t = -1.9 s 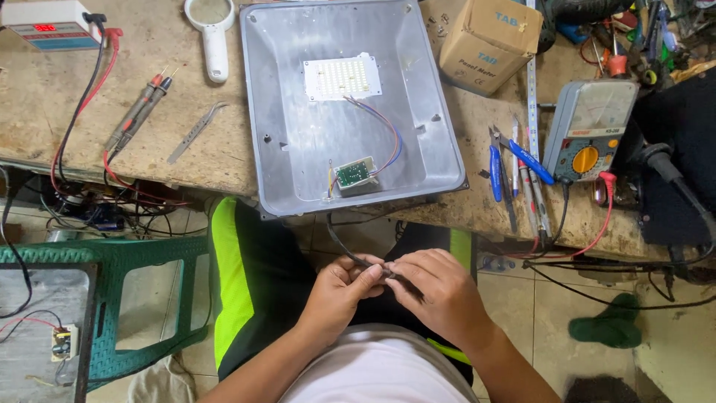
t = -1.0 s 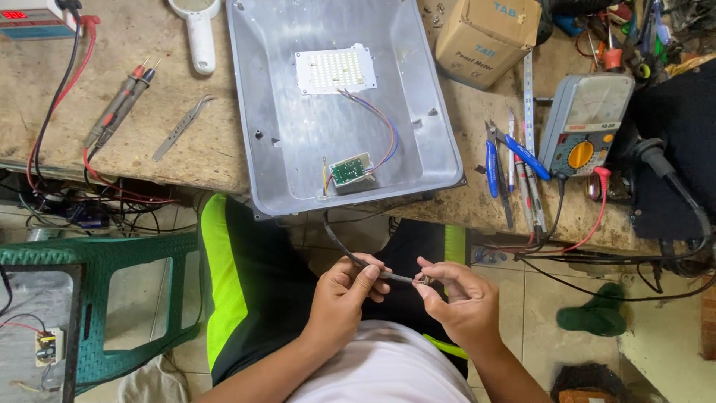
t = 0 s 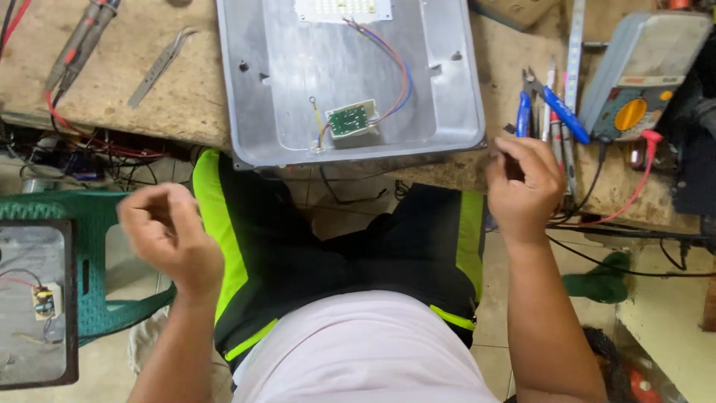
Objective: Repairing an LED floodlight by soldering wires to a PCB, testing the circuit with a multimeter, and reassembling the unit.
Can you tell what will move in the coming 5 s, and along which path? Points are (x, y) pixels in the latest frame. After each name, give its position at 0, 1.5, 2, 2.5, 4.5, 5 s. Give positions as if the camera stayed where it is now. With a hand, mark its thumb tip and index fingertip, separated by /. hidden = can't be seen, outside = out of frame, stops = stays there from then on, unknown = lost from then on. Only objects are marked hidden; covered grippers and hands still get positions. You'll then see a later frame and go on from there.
right hand: (502, 153)/(497, 139) (500, 154)/(499, 144) (387, 257)/(383, 248) (373, 212)/(374, 199) (473, 219)/(479, 204) (466, 219)/(470, 210)

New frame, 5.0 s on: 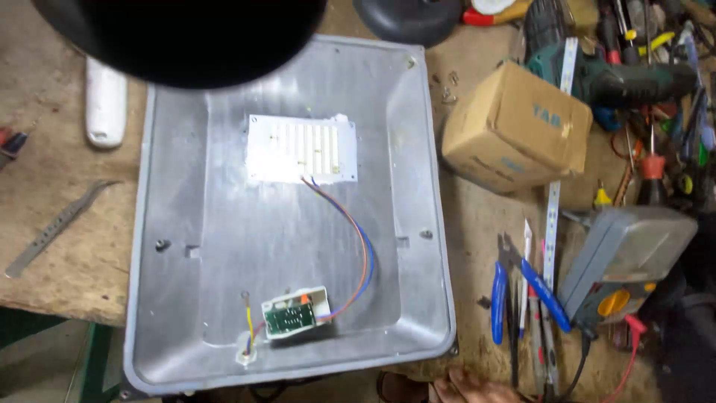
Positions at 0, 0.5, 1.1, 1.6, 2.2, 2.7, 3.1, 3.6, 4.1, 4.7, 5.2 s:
gray floodlight housing with LED panel: (291, 218) (291, 218) (291, 218) (304, 219) (327, 331) (341, 301) (340, 313) (333, 287) (325, 290) (327, 273) (327, 275)
short black power cable: (266, 394) (266, 394) (266, 394) (262, 388) outside outside outside outside outside stops
right hand: (430, 386)/(435, 374) (436, 393)/(438, 378) outside outside/(284, 392) outside outside outside outside outside outside outside

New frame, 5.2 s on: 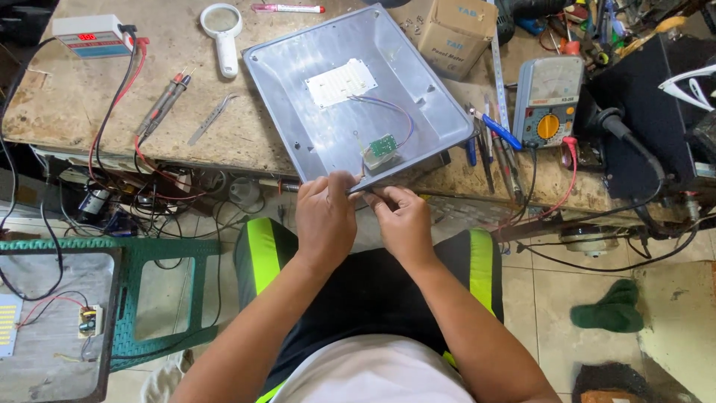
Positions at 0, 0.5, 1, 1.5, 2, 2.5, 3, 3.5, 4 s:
short black power cable: (371, 194) (372, 195) (366, 192) (364, 194) (362, 196) (381, 212) (381, 227) (384, 227) (377, 213)
left hand: (356, 190)/(352, 182) (356, 194)/(353, 189) (348, 189)/(344, 180) (347, 191)/(344, 171) (353, 191)/(350, 174) (360, 191)/(349, 162) (365, 172)/(351, 152) (366, 168)/(346, 149) (368, 172)/(345, 150)
right hand: (366, 196)/(369, 198) (365, 198)/(368, 200) (365, 198)/(367, 192) (364, 194)/(366, 209) (366, 209)/(367, 192) (381, 217)/(380, 222) (379, 215)/(372, 224) (374, 222)/(378, 218) (380, 215)/(366, 220)

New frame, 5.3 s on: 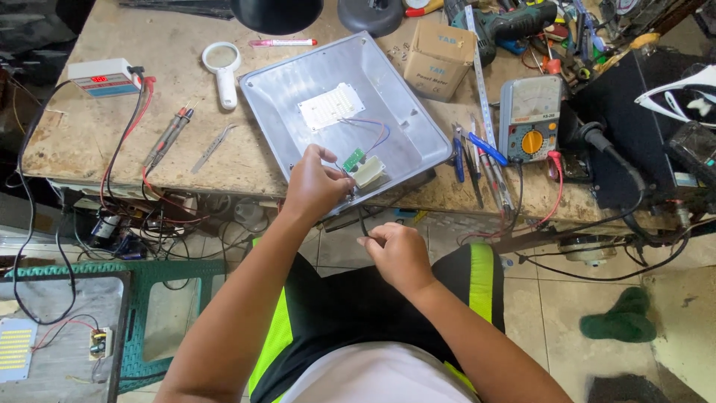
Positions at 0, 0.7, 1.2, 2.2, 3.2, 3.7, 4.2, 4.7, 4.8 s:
short black power cable: (365, 229) (326, 238) stops
green driver circuit board in white case: (357, 162) (357, 165) (351, 173) (354, 171) (348, 179) (349, 177) stops
left hand: (353, 188)/(337, 163) (349, 190)/(331, 155) (333, 180)/(329, 146) (330, 179)/(319, 149) (331, 182)/(329, 161) (332, 180)/(331, 162) (329, 185)/(334, 166) stops
right hand: (363, 242)/(367, 241) (359, 219)/(364, 223) (356, 180)/(354, 166) (360, 177)/(350, 168) (354, 183)/(356, 175) (356, 182)/(361, 177) (357, 183)/(359, 178) (362, 176)/(359, 170) (363, 177)/(363, 171)

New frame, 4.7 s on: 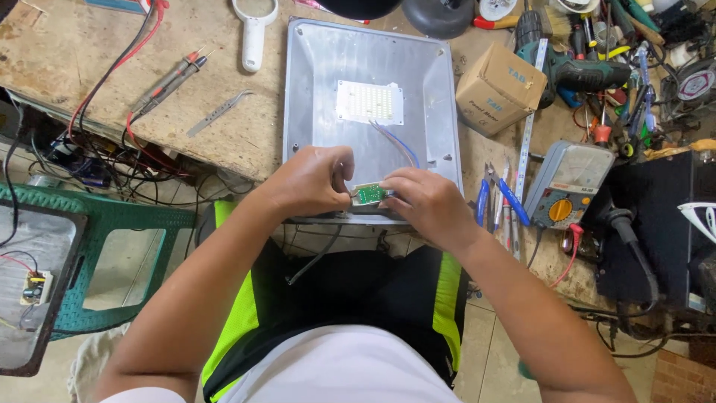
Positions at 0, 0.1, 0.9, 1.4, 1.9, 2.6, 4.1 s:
left hand: (340, 202)/(351, 184) (341, 202)/(352, 184) (364, 198)/(367, 183) (369, 195)/(368, 181) (371, 195)/(368, 181) (355, 197)/(360, 175) (342, 192)/(350, 174)
right hand: (381, 199)/(380, 191) (382, 200)/(384, 193) (386, 182)/(380, 189) (390, 183)/(394, 183) (396, 184)/(394, 180) (392, 188)/(384, 185) (381, 187)/(376, 174)

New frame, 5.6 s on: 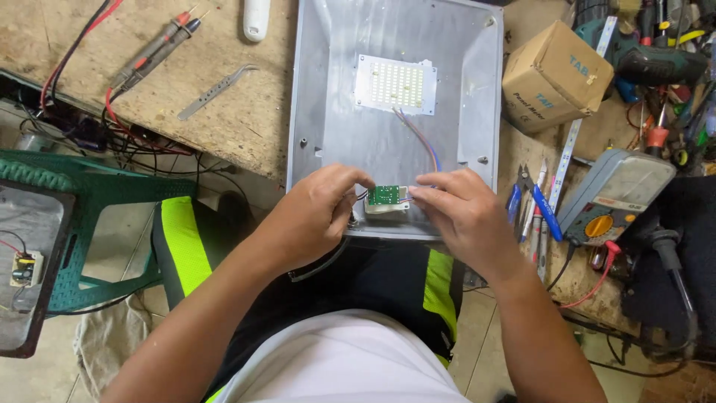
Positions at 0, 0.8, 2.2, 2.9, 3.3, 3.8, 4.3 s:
left hand: (352, 196)/(370, 185) (371, 212)/(375, 182) (357, 206)/(361, 202) (355, 210)/(357, 211) (355, 209)/(346, 216) (374, 208)/(374, 208) (377, 224)/(375, 210)
right hand: (419, 197)/(412, 191) (416, 196)/(412, 196) (397, 212)/(389, 206) (396, 212)/(389, 208) (396, 212)/(387, 208) (410, 207)/(400, 194) (405, 204)/(403, 198)

